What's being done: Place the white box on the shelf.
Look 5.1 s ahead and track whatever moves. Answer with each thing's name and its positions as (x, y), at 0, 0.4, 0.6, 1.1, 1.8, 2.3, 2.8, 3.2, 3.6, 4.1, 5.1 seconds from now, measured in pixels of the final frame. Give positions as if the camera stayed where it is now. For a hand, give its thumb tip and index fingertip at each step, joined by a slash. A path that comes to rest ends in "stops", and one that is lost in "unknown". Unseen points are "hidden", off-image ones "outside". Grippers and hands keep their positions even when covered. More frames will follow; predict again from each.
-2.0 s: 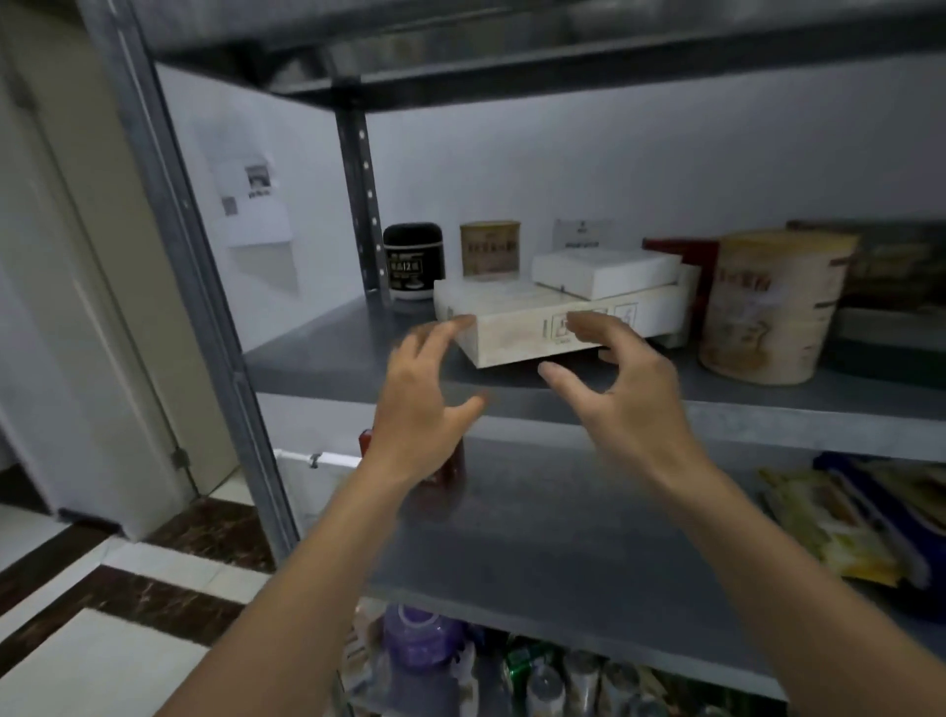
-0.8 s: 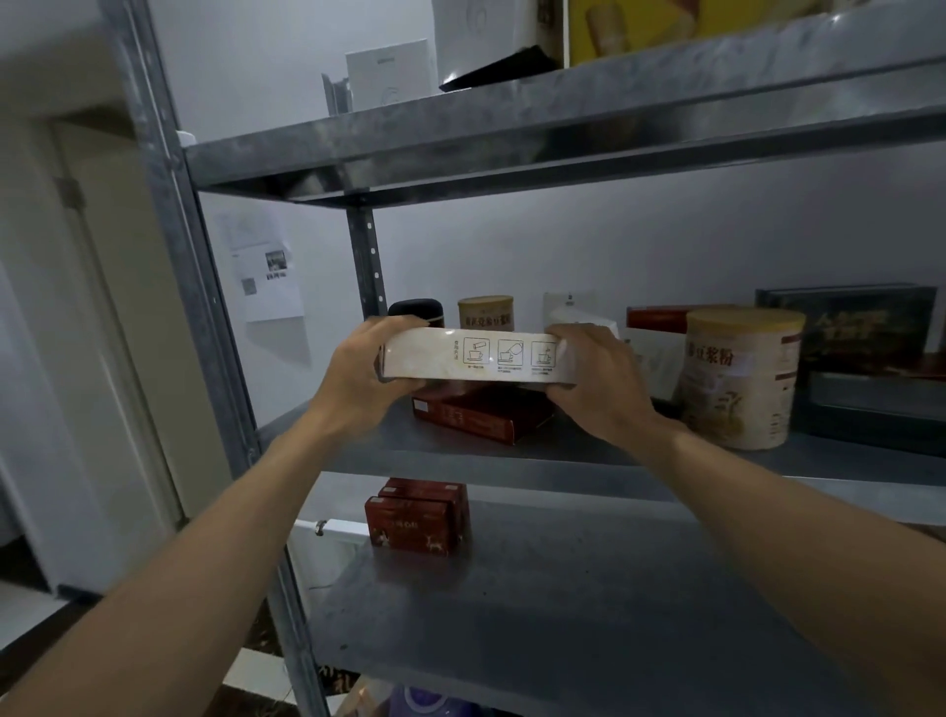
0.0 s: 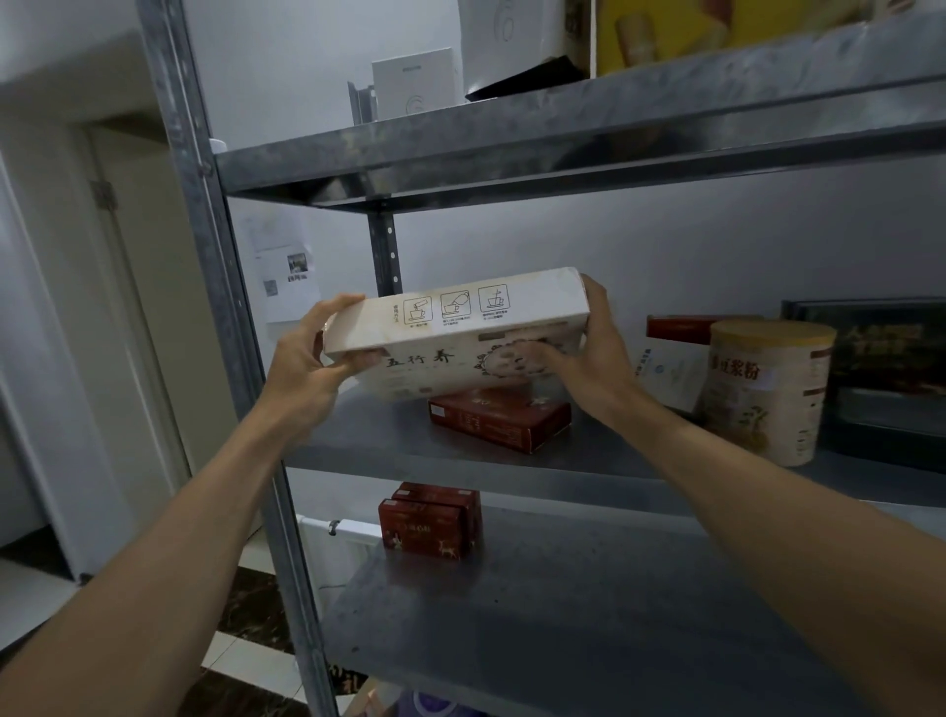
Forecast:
white box with Chinese calligraphy: (458, 334) (471, 332) (478, 357) (530, 420) outside hidden hidden hidden hidden hidden hidden
left hand: (381, 357)/(370, 298) (371, 318)/(367, 280) (377, 318)/(354, 275) (418, 353)/(400, 313) (645, 545)/(639, 503) outside outside outside outside outside unknown
right hand: (521, 346)/(557, 278) (524, 312)/(568, 245) (536, 321)/(577, 260) (598, 386)/(626, 335) outside unknown

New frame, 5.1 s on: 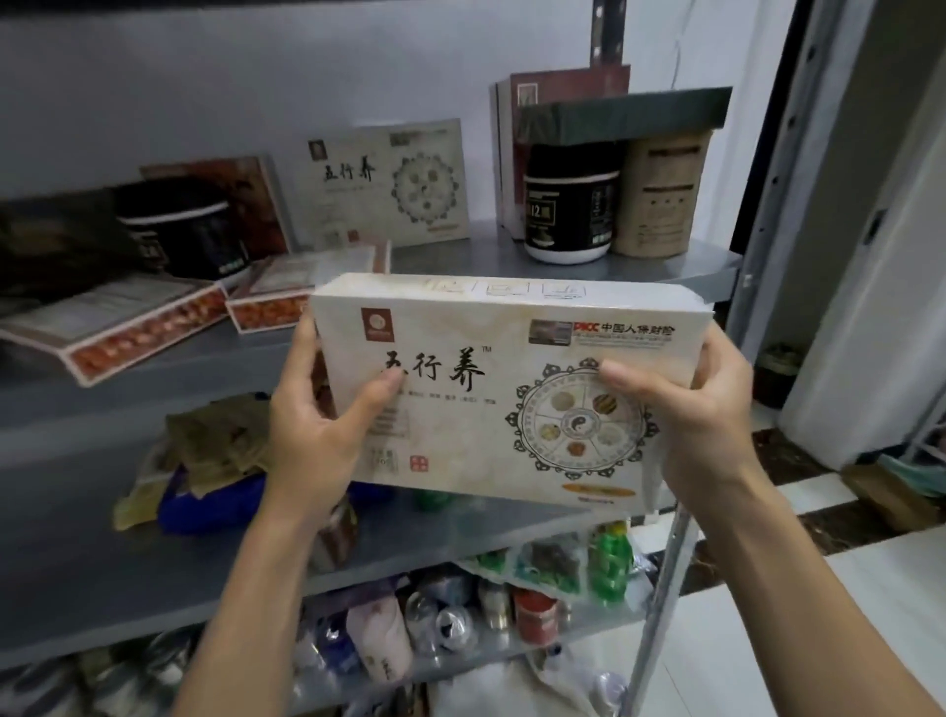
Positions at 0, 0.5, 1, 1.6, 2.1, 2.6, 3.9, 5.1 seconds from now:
white box with Chinese calligraphy: (503, 396) (386, 85) (318, 64) (312, 78) (318, 93) (333, 115) (350, 125) (350, 130)
left hand: (396, 373)/(348, 302) (321, 176)/(268, 91) (330, 234)/(283, 157) (315, 238)/(237, 102) (308, 191)/(230, 80) (309, 207)/(248, 122) (334, 205)/(296, 155) (332, 203)/(293, 151)
right hand: (601, 378)/(628, 314) (521, 144)/(558, 110) (433, 107)/(468, 79) (413, 117)/(445, 91) (412, 107)/(449, 88) (423, 135)/(433, 116) (417, 200)/(447, 149) (419, 200)/(449, 152)

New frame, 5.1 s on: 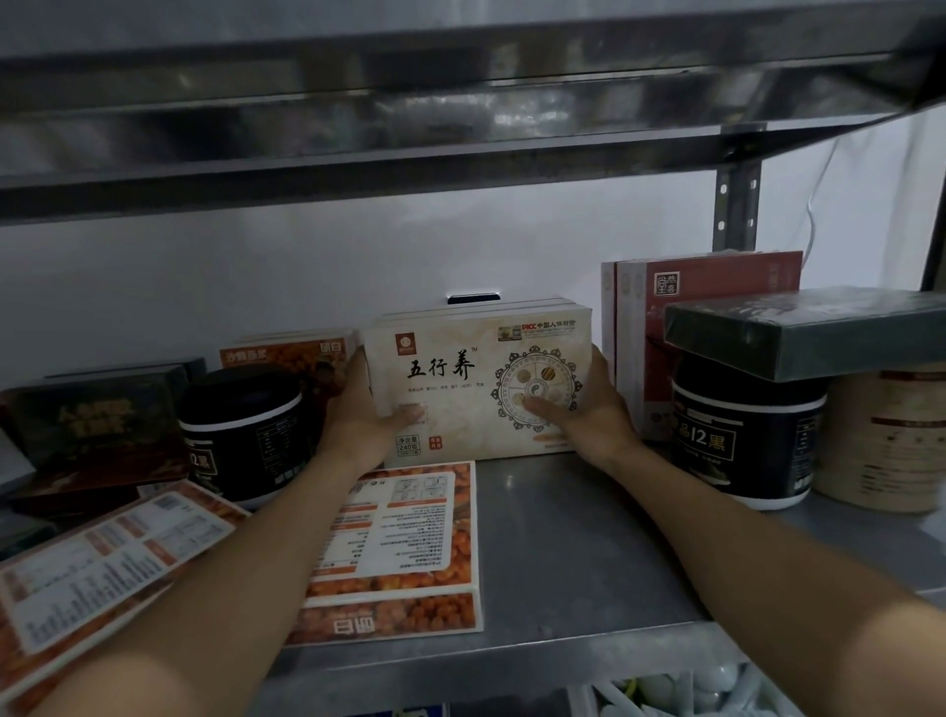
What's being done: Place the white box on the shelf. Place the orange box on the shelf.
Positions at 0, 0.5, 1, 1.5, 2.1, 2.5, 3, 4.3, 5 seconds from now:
white box with Chinese calligraphy: (480, 384) (482, 391) (422, 452) stops
orange NFC box: (387, 547) (387, 547) (387, 547) (374, 539) (388, 510) (413, 452) (428, 452) (492, 406) (626, 389)
black jar with white bands: (244, 435) (244, 435) (244, 435) (244, 435) (244, 435) (244, 435) (244, 435) (288, 423) (465, 462)
left hand: (424, 406)/(388, 348) (403, 414)/(379, 366) (323, 455)/(310, 409) (285, 486)/(272, 427) (295, 451)/(271, 394) (335, 481)/(323, 408) (339, 427)/(323, 364) (329, 417)/(268, 348) (513, 466)/(447, 374)
right hand: (528, 403)/(565, 346) (532, 397)/(572, 351) (425, 489)/(439, 415) (414, 635)/(406, 504) (422, 545)/(431, 486) (462, 388)/(456, 405) (453, 461)/(486, 393) (496, 397)/(549, 360) (646, 380)/(718, 342)

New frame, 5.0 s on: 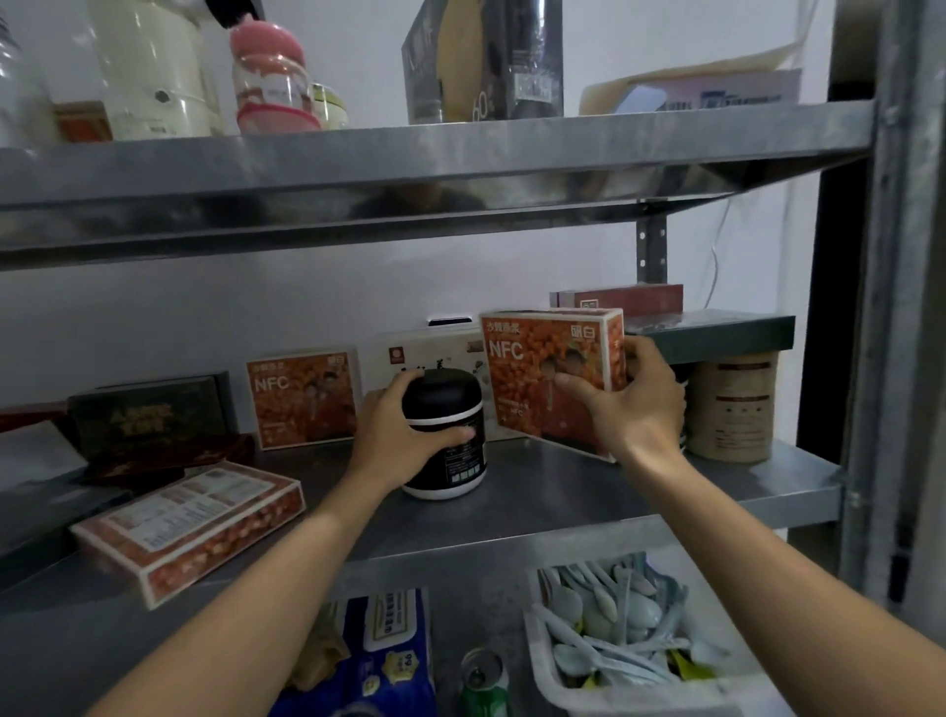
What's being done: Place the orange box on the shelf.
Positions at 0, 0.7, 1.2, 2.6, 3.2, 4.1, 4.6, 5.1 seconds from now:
orange NFC box: (551, 378) (433, 317) (297, 339) (300, 407) (305, 403) (297, 403) (293, 359) (293, 359)
orange NFC box: (189, 525) (189, 525) (189, 525) (189, 525) (189, 525) (189, 525) (189, 525) (214, 466)
left hand: (474, 431)/(429, 372) (393, 339)/(370, 277) (250, 357)/(223, 292) (228, 428)/(226, 397) (236, 459)/(250, 432) (207, 443)/(218, 417) (145, 484)/(160, 452) (69, 519)/(75, 492)
right hand: (554, 367)/(599, 343) (470, 345)/(488, 286) (343, 356)/(361, 296) (301, 424)/(346, 365) (310, 421)/(352, 375) (312, 410)/(342, 391) (190, 597)/(216, 493) (244, 495)/(272, 457)

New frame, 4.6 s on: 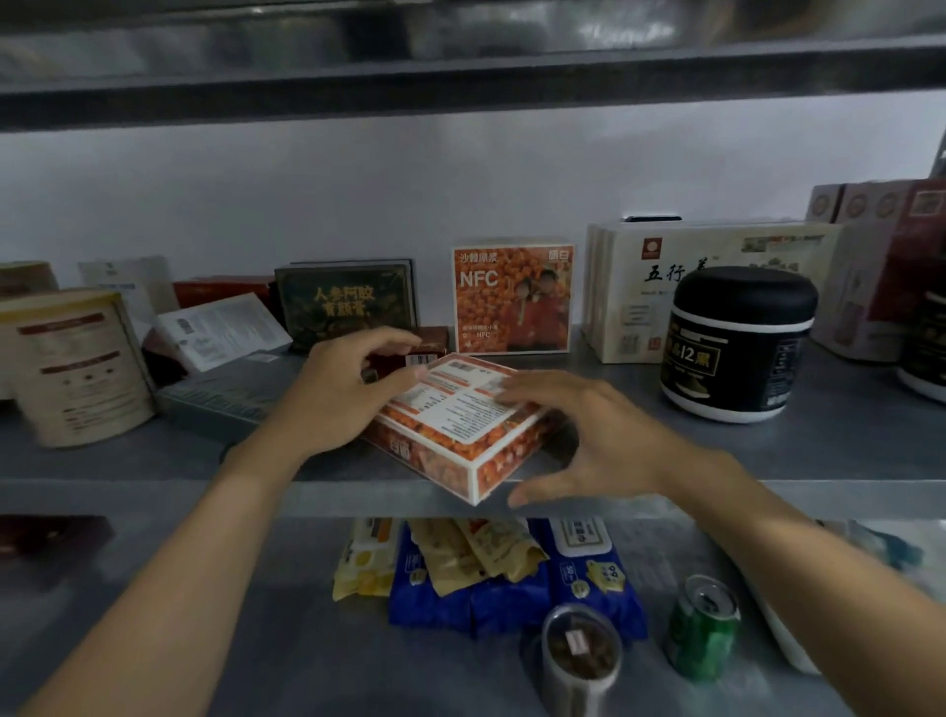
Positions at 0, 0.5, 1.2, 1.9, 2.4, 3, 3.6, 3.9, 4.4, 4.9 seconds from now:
orange NFC box: (455, 417) (516, 355) (516, 342) (512, 325) (508, 316) stops
left hand: (420, 368)/(426, 335) (374, 396)/(371, 368) (493, 368)/(439, 285) (487, 348)/(446, 270) (485, 335)/(443, 275) (486, 334)/(450, 268) (483, 338)/(449, 265) (482, 338)/(446, 265) (482, 338)/(445, 268) (480, 339)/(445, 278)
right hand: (509, 497)/(492, 387) (578, 394)/(578, 354) (600, 314)/(579, 298) (548, 355)/(576, 299) (543, 339)/(567, 314) (544, 337)/(562, 302) (545, 337)/(562, 300) (547, 338)/(563, 308) stops

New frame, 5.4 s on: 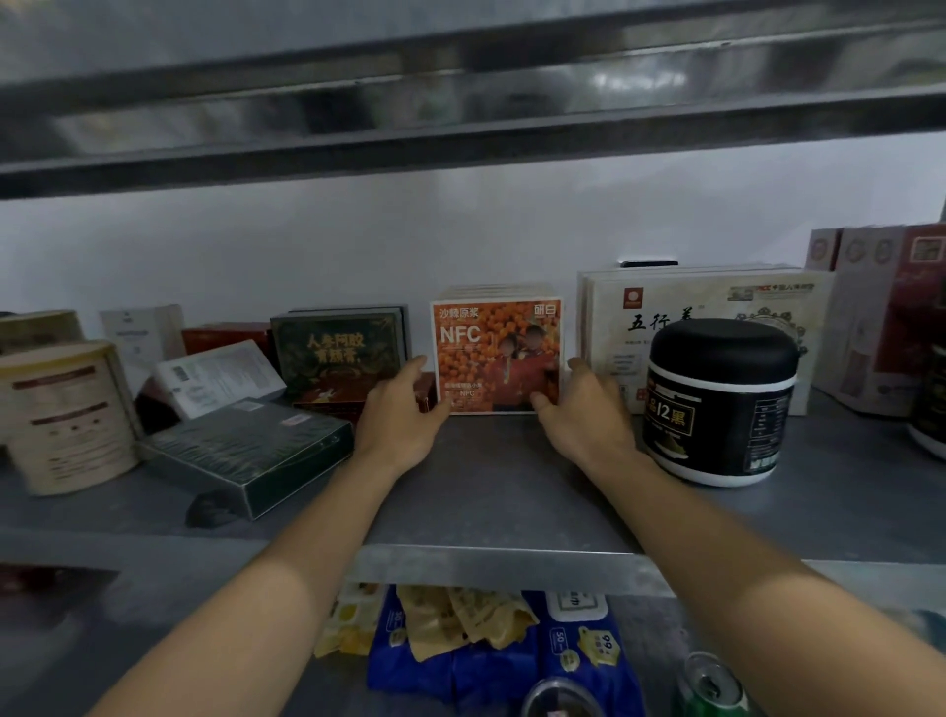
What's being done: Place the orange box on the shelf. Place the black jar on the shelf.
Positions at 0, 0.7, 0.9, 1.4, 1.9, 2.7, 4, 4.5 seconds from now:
black jar with white bands: (720, 401) (720, 401) (720, 401) (719, 399) (845, 412) outside outside (625, 449)
flat dark green box: outside outside outside outside outside outside (844, 359) (370, 354)
left hand: (451, 399)/(426, 351) (494, 393)/(462, 364) (535, 402)/(500, 369) (570, 414)/(535, 374) (650, 396)/(618, 353) outside (734, 397)/(661, 327) (353, 368)/(325, 349)
right hand: (538, 390)/(567, 369) (586, 397)/(636, 355) (646, 393)/(779, 335) (650, 420)/(773, 352) (762, 432)/(911, 347) outside outside (539, 487)/(684, 373)

